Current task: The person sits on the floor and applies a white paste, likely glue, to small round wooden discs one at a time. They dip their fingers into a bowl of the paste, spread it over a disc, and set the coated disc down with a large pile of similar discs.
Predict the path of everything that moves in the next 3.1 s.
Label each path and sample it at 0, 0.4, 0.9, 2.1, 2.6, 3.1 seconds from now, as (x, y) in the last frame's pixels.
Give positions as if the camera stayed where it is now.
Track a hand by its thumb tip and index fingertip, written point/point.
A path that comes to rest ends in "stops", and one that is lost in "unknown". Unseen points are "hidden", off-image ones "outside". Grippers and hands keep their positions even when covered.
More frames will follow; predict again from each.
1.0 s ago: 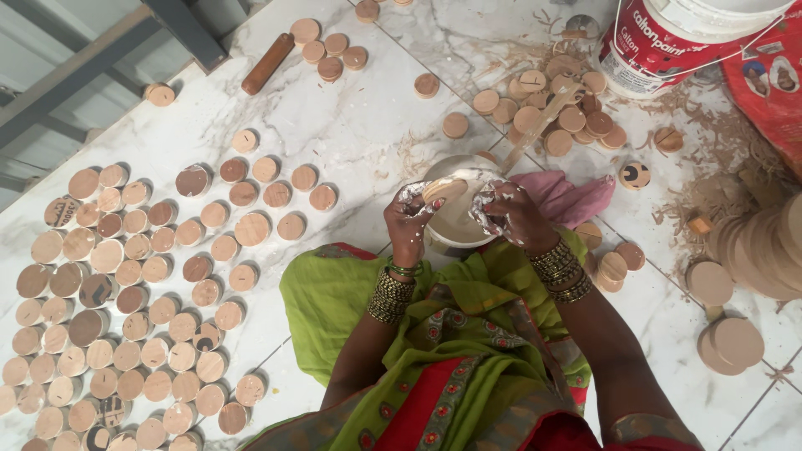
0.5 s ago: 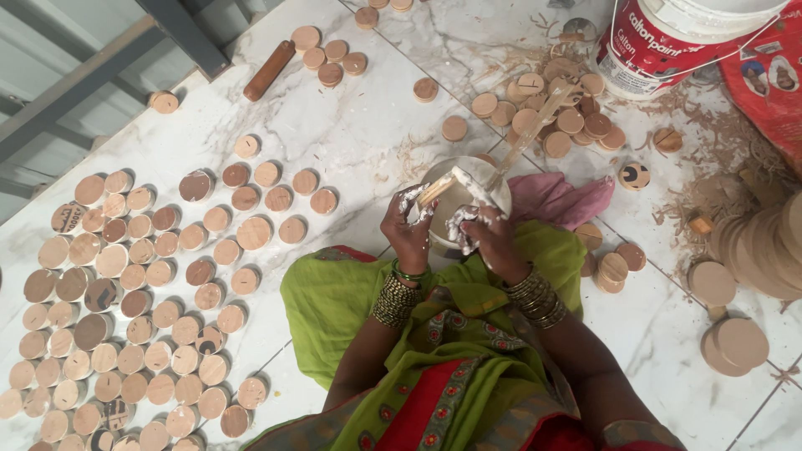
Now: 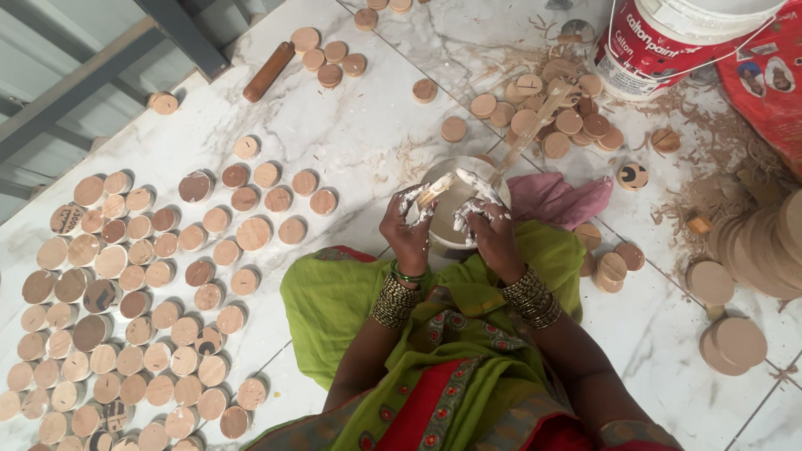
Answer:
left hand: (434, 203)/(420, 188) (435, 204)/(421, 187) (437, 199)/(414, 177) (438, 202)/(383, 171) (429, 200)/(374, 170) (431, 197)/(374, 175)
right hand: (473, 214)/(474, 215) (458, 224)/(458, 201) (473, 208)/(468, 201) (458, 218)/(460, 220) (477, 215)/(478, 201) (458, 234)/(457, 219)

